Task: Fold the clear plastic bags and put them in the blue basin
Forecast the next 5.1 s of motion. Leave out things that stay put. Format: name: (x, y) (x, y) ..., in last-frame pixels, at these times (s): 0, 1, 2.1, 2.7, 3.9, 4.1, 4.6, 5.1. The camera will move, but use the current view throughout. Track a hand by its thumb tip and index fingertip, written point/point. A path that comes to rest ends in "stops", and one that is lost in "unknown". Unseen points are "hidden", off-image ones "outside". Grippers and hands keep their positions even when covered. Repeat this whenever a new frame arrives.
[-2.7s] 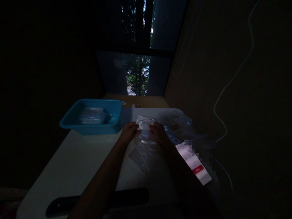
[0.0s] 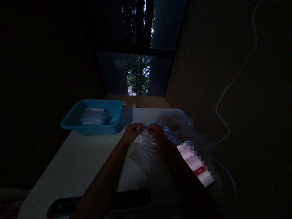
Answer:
left hand: (143, 130)/(143, 130) (139, 125)/(138, 126) (142, 128)/(142, 128) (141, 127)/(140, 127) (139, 125)/(139, 126) (141, 126)/(141, 127) (144, 130)/(144, 130) (141, 127)/(141, 128)

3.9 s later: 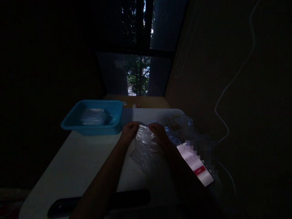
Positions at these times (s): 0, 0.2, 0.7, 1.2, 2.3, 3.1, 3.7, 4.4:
left hand: (139, 125)/(139, 126) (141, 126)/(141, 127) (144, 130)/(144, 130) (141, 127)/(141, 128) (137, 124)/(136, 124) (137, 124)/(136, 125) (142, 126)/(141, 126) (141, 125)/(140, 127)

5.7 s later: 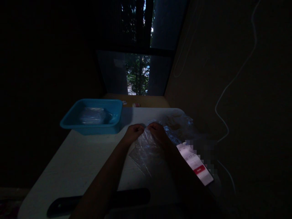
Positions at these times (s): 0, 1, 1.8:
left hand: (144, 130)/(143, 132) (142, 128)/(142, 130) (140, 124)/(139, 127)

